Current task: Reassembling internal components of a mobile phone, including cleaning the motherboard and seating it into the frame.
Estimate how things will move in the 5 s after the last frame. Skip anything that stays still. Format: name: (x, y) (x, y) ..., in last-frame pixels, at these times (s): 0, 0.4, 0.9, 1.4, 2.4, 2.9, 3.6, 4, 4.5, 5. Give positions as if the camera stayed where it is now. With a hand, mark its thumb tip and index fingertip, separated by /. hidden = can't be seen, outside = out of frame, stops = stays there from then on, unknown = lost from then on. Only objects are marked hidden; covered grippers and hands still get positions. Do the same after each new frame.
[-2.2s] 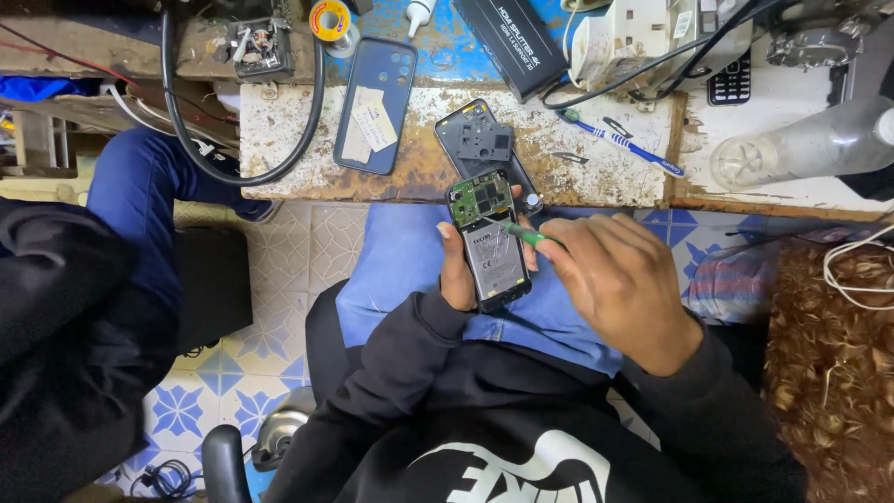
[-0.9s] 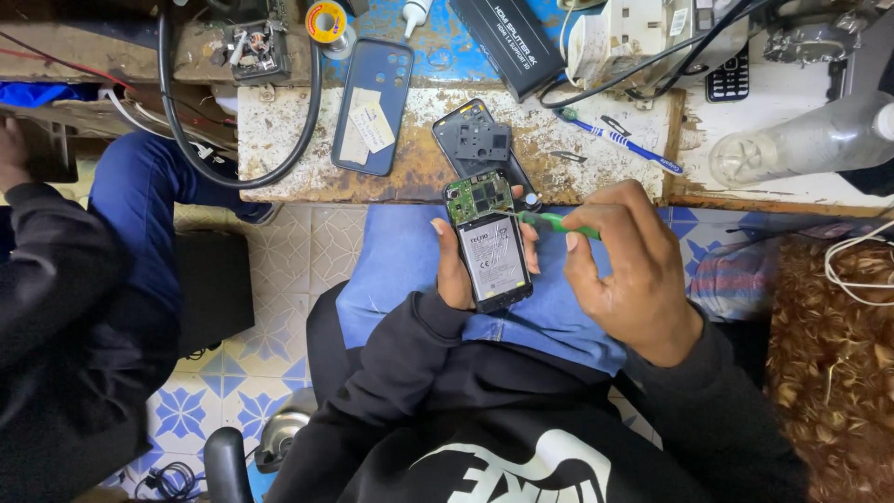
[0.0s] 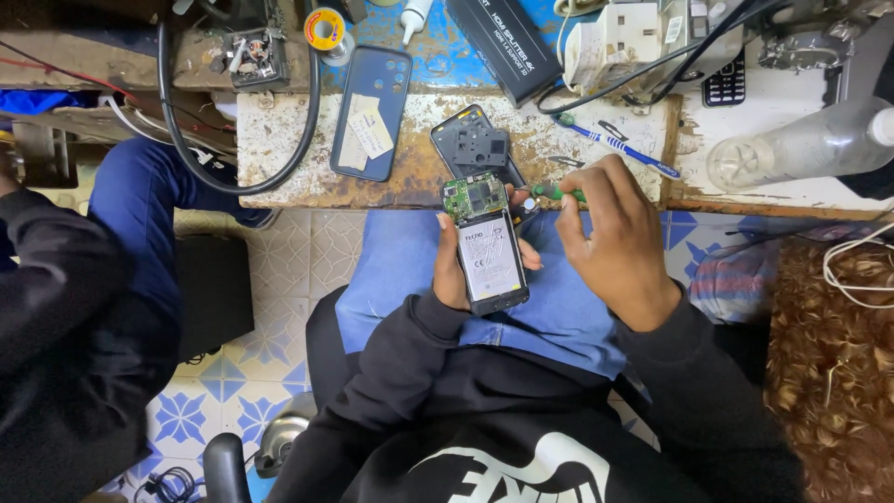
opened phone frame with battery: (487, 251) (487, 251) (480, 246) (475, 248) (483, 255) (481, 255) (468, 254) (463, 253) (464, 254) (470, 257)
green phone motherboard: (474, 197) (473, 195) (462, 193) (452, 194) (464, 201) (464, 202) (452, 197) (446, 197) (449, 199) (456, 206)
green screwdriver: (550, 193) (561, 196) (569, 164) (531, 174) stops
small metal pry tool: (566, 161) (566, 161) (563, 162) (561, 163) (590, 182) (490, 225) (464, 228) (459, 228) (462, 231) (471, 237)
left hand: (439, 214)/(512, 185) (439, 211)/(512, 183) (427, 211)/(505, 183) (419, 217)/(495, 179) (432, 224)/(507, 184) (437, 226)/(503, 187) (430, 227)/(490, 185) (424, 225)/(483, 180) (424, 226)/(480, 178) (424, 239)/(489, 186)
right hand: (576, 198)/(566, 191) (586, 199)/(578, 192) (585, 171)/(584, 165) (565, 173)/(570, 164) (589, 170)/(582, 165) (502, 220)/(492, 223) (466, 245)/(468, 243) (465, 253)/(462, 242) (467, 255)/(466, 241) (478, 255)/(473, 246)

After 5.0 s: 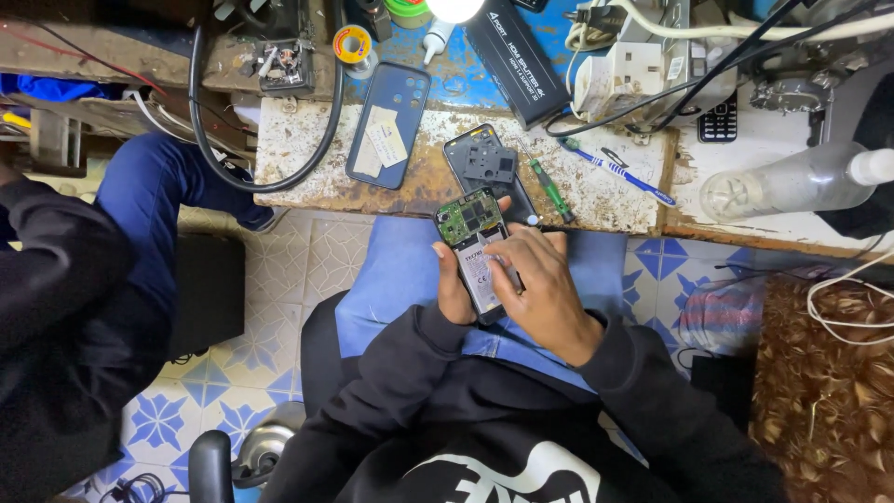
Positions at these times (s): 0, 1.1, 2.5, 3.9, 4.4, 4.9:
opened phone frame with battery: (478, 265) (487, 263) (496, 274) (487, 269) stops
green phone motherboard: (468, 215) (473, 212) (489, 223) (482, 215) stops
small metal pry tool: (483, 243) (555, 222) hidden hidden hidden hidden
left hand: (435, 245)/(500, 199) (436, 233)/(516, 208) (469, 234)/(543, 258) (447, 219)/(533, 255) (445, 214)/(527, 248) (449, 215)/(530, 248)
right hand: (487, 262)/(484, 252) (563, 206)/(554, 171) (523, 217)/(518, 217) (515, 212)/(515, 216) (514, 198)/(509, 197) (518, 207)/(516, 209)

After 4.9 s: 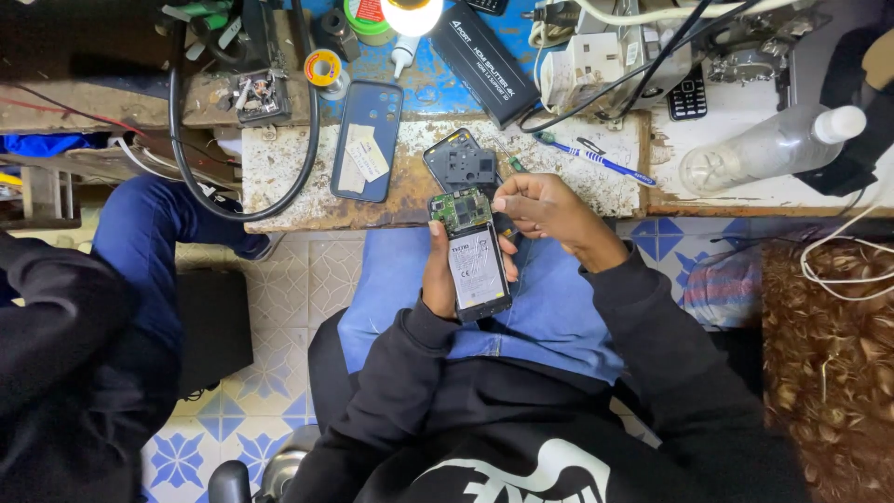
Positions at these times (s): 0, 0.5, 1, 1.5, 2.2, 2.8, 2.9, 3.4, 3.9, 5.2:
opened phone frame with battery: (474, 261) (462, 256) (441, 249) (462, 257) (473, 263) (469, 265) (467, 264) (455, 269) (459, 248) (449, 243)
green phone motherboard: (460, 210) (444, 206) (409, 204) (438, 208) (451, 216) (449, 221) (447, 220) (450, 220) (445, 218) (439, 216)
left hand: (431, 219)/(514, 242) (415, 222)/(503, 237) (384, 230)/(442, 185) (415, 232)/(496, 221) (424, 246)/(503, 236) (415, 248)/(504, 233) (418, 252)/(500, 238) (418, 254)/(490, 258) (423, 256)/(486, 256) (418, 252)/(473, 241)
right hand: (497, 203)/(496, 206) (507, 198)/(508, 194) (502, 206)/(500, 200) (528, 244)/(477, 224) (607, 329)/(615, 260) (498, 223)/(484, 209) (480, 237)/(469, 229) (454, 261)/(455, 263) (436, 275)/(439, 273) (445, 265)/(436, 246)

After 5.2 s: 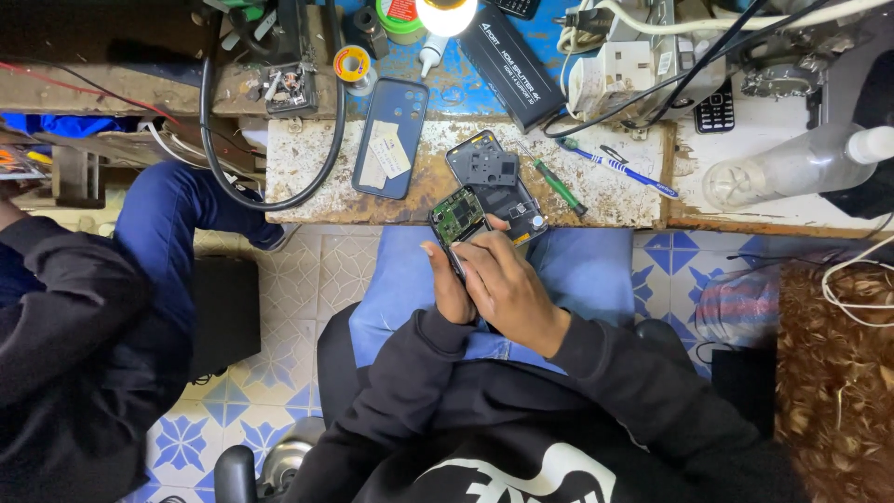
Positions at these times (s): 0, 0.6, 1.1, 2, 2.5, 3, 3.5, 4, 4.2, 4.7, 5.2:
opened phone frame with battery: (465, 243) (473, 266) (474, 266) (479, 264) (485, 264) (486, 265) (457, 249) (378, 181) (396, 149) (416, 126) (433, 112)
green phone motherboard: (457, 215) (469, 220) (470, 220) (467, 218) (503, 209) (511, 205) (522, 196) (512, 221) (511, 234) (526, 233) (510, 259)
left hand: (434, 249)/(489, 242) (449, 236)/(495, 255) (451, 236)/(499, 243) (460, 243)/(488, 224) (465, 240)/(519, 232) (456, 237)/(521, 233) (435, 224)/(480, 218) (392, 149)/(375, 144) (405, 117)/(390, 95) (439, 166)/(376, 117) (433, 148)/(411, 85)
right hand: (463, 263)/(455, 244) (479, 252)/(472, 248) (485, 250)/(479, 248) (498, 249)/(488, 230) (525, 214)/(527, 214) (537, 199)/(533, 209) (547, 193)/(543, 201) (536, 213)/(537, 224) (535, 228)/(533, 240) (553, 236)/(556, 242) (526, 271)/(531, 260)

